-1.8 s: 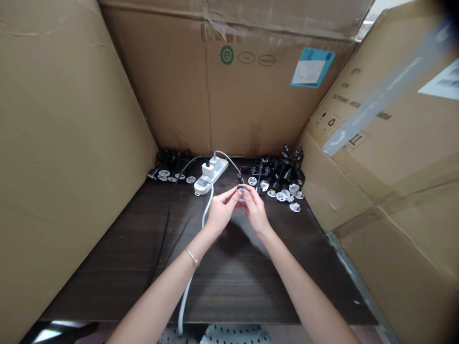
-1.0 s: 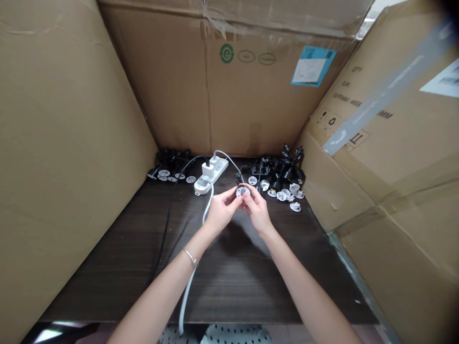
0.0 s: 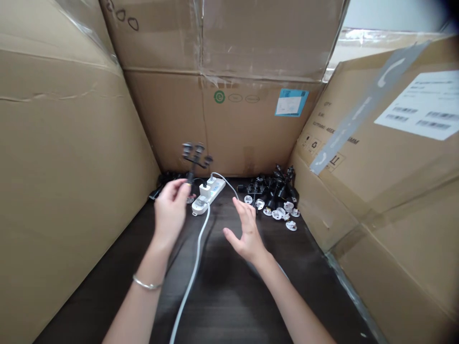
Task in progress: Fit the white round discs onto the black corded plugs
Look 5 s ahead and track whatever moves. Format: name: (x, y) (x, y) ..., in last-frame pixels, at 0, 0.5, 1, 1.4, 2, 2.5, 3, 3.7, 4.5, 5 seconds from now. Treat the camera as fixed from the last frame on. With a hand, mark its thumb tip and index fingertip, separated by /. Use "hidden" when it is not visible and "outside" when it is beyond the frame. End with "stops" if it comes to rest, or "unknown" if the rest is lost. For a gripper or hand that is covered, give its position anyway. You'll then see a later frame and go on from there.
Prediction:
black lamp-shaped plug with white disc: (193, 168) (167, 185) (171, 186) (170, 187) hidden hidden hidden hidden hidden hidden
black lamp-shaped plug: hidden hidden hidden hidden (257, 205) (233, 215) (234, 213) (234, 216) (234, 213) (232, 212)
white round disc: hidden hidden hidden hidden hidden (253, 206) (257, 207) (243, 216) (238, 216) (237, 217)
left hand: (188, 185)/(189, 181) (161, 183)/(165, 185) (170, 182)/(172, 184) (170, 186)/(170, 184) (219, 199)/(225, 197) (240, 223)/(236, 200) (238, 220)/(235, 202) (239, 223)/(242, 209) stops
right hand: (227, 230)/(234, 200) (230, 227)/(235, 201) (233, 224)/(237, 200) (239, 217)/(239, 200) (254, 208)/(249, 201) (240, 212)/(231, 207) (255, 214)/(250, 206) (247, 211)/(249, 207) (242, 213)/(245, 214) (241, 213)/(246, 215)

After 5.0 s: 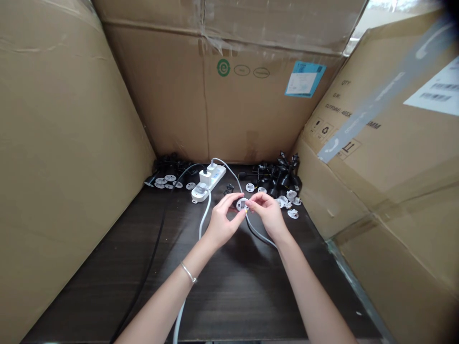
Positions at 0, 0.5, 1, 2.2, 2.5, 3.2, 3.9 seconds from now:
left hand: (246, 211)/(247, 196) (245, 210)/(243, 196) (245, 210)/(244, 197) (238, 203)/(245, 197) (243, 207)/(247, 197) (238, 206)/(244, 197) (239, 206)/(245, 195)
right hand: (246, 201)/(251, 203) (245, 202)/(245, 199) (245, 204)/(247, 201) (241, 203)/(243, 204) (242, 201)/(244, 205) (241, 204)/(242, 203) (242, 203)/(238, 199)

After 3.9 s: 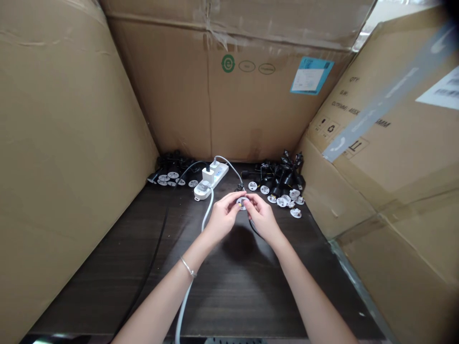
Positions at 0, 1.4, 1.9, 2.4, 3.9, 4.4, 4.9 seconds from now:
left hand: (242, 204)/(248, 193) (239, 203)/(247, 193) (239, 202)/(245, 191) (240, 201)/(240, 188) (236, 198)/(240, 191) (238, 198)/(239, 201) (236, 198)/(239, 190)

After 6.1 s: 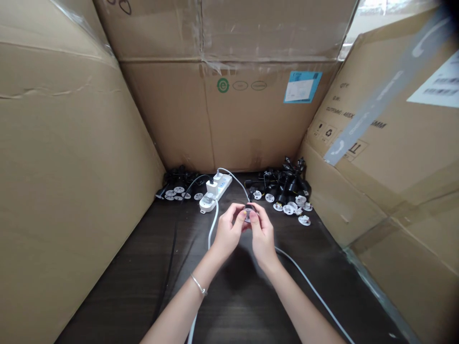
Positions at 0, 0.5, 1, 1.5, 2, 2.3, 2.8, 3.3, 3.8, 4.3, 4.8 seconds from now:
black lamp-shaped plug: (249, 206) (242, 207) (157, 172) (160, 183) stops
white round disc: (247, 215) hidden hidden hidden hidden (159, 195) stops
black lamp-shaped plug: hidden hidden hidden hidden hidden (268, 185) (268, 171) (283, 162) (255, 198) (248, 201) (244, 203)
white round disc: hidden hidden hidden hidden (257, 194) (257, 194) (258, 174) (275, 164) (248, 203) (237, 207) (240, 213)
left hand: (246, 211)/(249, 210) (238, 212)/(241, 209) (160, 179)/(151, 177) (164, 186)/(156, 182) (162, 183)/(158, 178) (218, 194)/(219, 187) (228, 209)/(233, 204) (229, 209)/(233, 207) (229, 208)/(227, 197) (240, 213)/(240, 201) (241, 217)/(246, 206)
right hand: (253, 212)/(248, 204) (234, 230)/(247, 201) (244, 223)/(259, 197) (249, 217)/(256, 196) (274, 196)/(268, 191) (262, 191)/(256, 190) (266, 166)/(263, 165) (290, 158)/(287, 153) (262, 200)/(264, 193) (255, 211)/(257, 198) (248, 218)/(248, 199)

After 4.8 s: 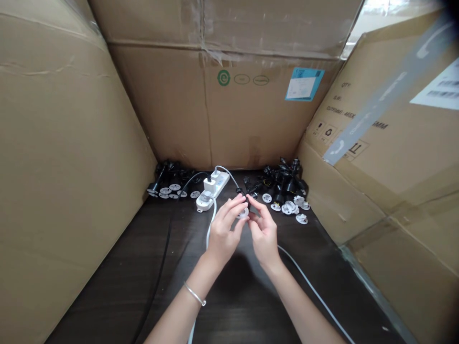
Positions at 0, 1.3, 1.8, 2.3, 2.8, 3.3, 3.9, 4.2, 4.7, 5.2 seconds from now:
black lamp-shaped plug: (246, 203) (247, 203) (246, 204) (244, 202) (244, 213) (245, 226) (244, 226) (246, 231) (246, 229) (241, 225)
white round disc: (243, 213) (251, 213) (249, 212) (247, 209) (245, 218) hidden hidden hidden (248, 230) (243, 226)
left hand: (243, 217)/(249, 205) (247, 216)/(248, 198) (247, 215)/(249, 200) (246, 214)/(245, 203) (239, 214)/(252, 212) (243, 220)/(249, 220) (243, 219)/(245, 224) (243, 222)/(246, 226) (242, 222)/(247, 224) (253, 224)/(245, 217)
right hand: (249, 218)/(250, 198) (252, 210)/(256, 207) (250, 211)/(253, 206) (257, 209)/(252, 204) (253, 212)/(240, 204) (250, 217)/(239, 211) (249, 218)/(237, 206) (250, 222)/(237, 209) (253, 218)/(238, 207) (255, 219)/(241, 202)

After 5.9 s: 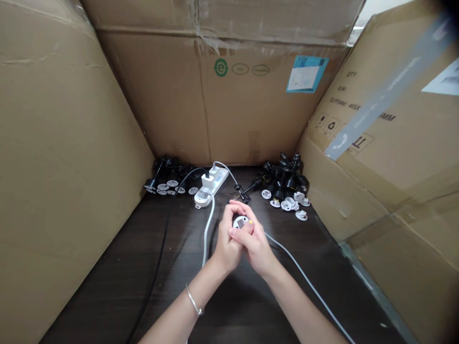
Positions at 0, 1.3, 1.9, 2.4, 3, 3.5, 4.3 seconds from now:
black lamp-shaped plug: (240, 222) (242, 214) (243, 223) (243, 218) (240, 216) (233, 201) (242, 210)
left hand: (250, 222)/(244, 217) (236, 209)/(245, 210) (240, 217)/(248, 216) (253, 220)/(251, 212) (245, 221)/(242, 208) (247, 234)/(262, 224) (240, 258)/(258, 243)
right hand: (232, 230)/(232, 203) (235, 223)/(235, 204) (249, 218)/(236, 208) (253, 211)/(240, 201) (262, 206)/(244, 196) (263, 203)/(246, 202) (245, 211)/(238, 212)

